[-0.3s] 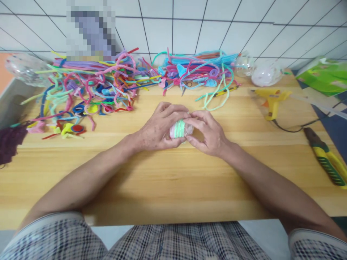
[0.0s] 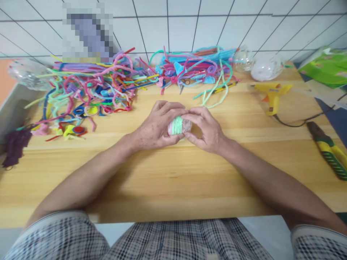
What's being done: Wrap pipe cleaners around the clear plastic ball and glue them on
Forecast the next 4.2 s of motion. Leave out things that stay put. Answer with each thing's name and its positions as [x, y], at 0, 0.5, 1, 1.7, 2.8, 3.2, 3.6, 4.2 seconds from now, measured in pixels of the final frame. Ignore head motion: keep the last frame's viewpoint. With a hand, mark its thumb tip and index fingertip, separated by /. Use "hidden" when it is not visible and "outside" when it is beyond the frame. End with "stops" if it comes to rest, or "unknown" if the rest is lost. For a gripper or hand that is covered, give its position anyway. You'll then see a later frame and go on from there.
clear plastic ball wrapped in pipe cleaners: [179, 126] [178, 122] [176, 121] [175, 120] stops
yellow hot glue gun: [273, 91] [273, 91] [273, 91] [273, 91] [268, 92] [226, 123] [213, 128] [212, 129]
left hand: [183, 136]/[189, 114] [182, 134]/[185, 108] [181, 134]/[184, 106] [179, 133]/[180, 106] [177, 130]/[177, 104] stops
right hand: [184, 135]/[179, 117] [180, 135]/[175, 111] [178, 134]/[173, 109] [183, 123]/[183, 102] [255, 98]/[257, 97] [213, 134]/[210, 130] [205, 138]/[202, 136] [204, 139]/[203, 139]

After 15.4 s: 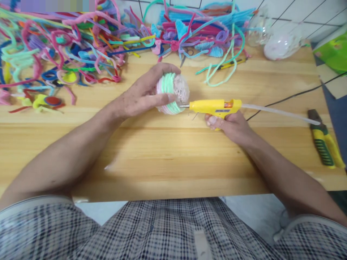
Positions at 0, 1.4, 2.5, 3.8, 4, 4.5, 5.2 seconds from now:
clear plastic ball wrapped in pipe cleaners: [173, 92] [174, 97] [177, 104] [170, 97] [170, 97] [171, 99] [176, 108]
yellow hot glue gun: [216, 107] hidden [295, 70] stops
left hand: [177, 100]/[180, 74] [176, 103]/[182, 78] [177, 118]/[186, 89] [171, 108]/[173, 79] [172, 108]/[174, 79] [173, 112]/[176, 82] [177, 122]/[184, 91]

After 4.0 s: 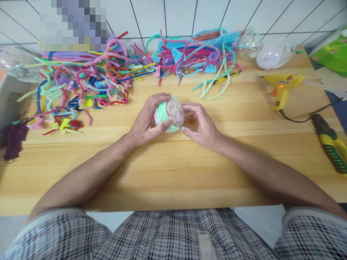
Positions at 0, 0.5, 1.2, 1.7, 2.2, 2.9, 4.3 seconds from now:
clear plastic ball wrapped in pipe cleaners: [169, 114] [170, 116] [175, 124] [174, 123] [174, 124] [174, 124] [175, 127]
left hand: [171, 125]/[171, 100] [172, 128]/[174, 103] [176, 136]/[180, 110] [178, 138]/[179, 110] [178, 137]/[179, 110] [176, 135]/[181, 111] [176, 133]/[184, 119]
right hand: [180, 129]/[180, 109] [181, 131]/[180, 110] [183, 134]/[178, 106] [184, 132]/[176, 109] [183, 132]/[174, 118] [184, 132]/[174, 119] [182, 135]/[174, 127]

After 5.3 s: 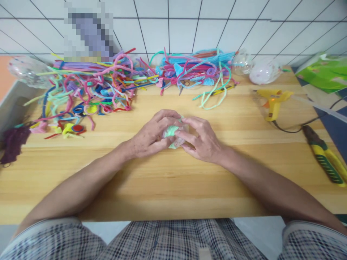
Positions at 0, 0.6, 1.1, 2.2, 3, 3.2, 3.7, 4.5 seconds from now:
left hand: [176, 139]/[184, 126] [176, 139]/[184, 128] [175, 141]/[185, 124] [174, 143]/[182, 125] [173, 145]/[182, 126] [175, 145]/[182, 125] [176, 146]/[184, 133] [177, 148]/[186, 135]
right hand: [181, 140]/[175, 134] [181, 142]/[176, 132] [181, 142]/[175, 135] [181, 141]/[174, 133] [183, 143]/[176, 131] [186, 145]/[183, 121] [187, 137]/[185, 118] [186, 132]/[184, 125]

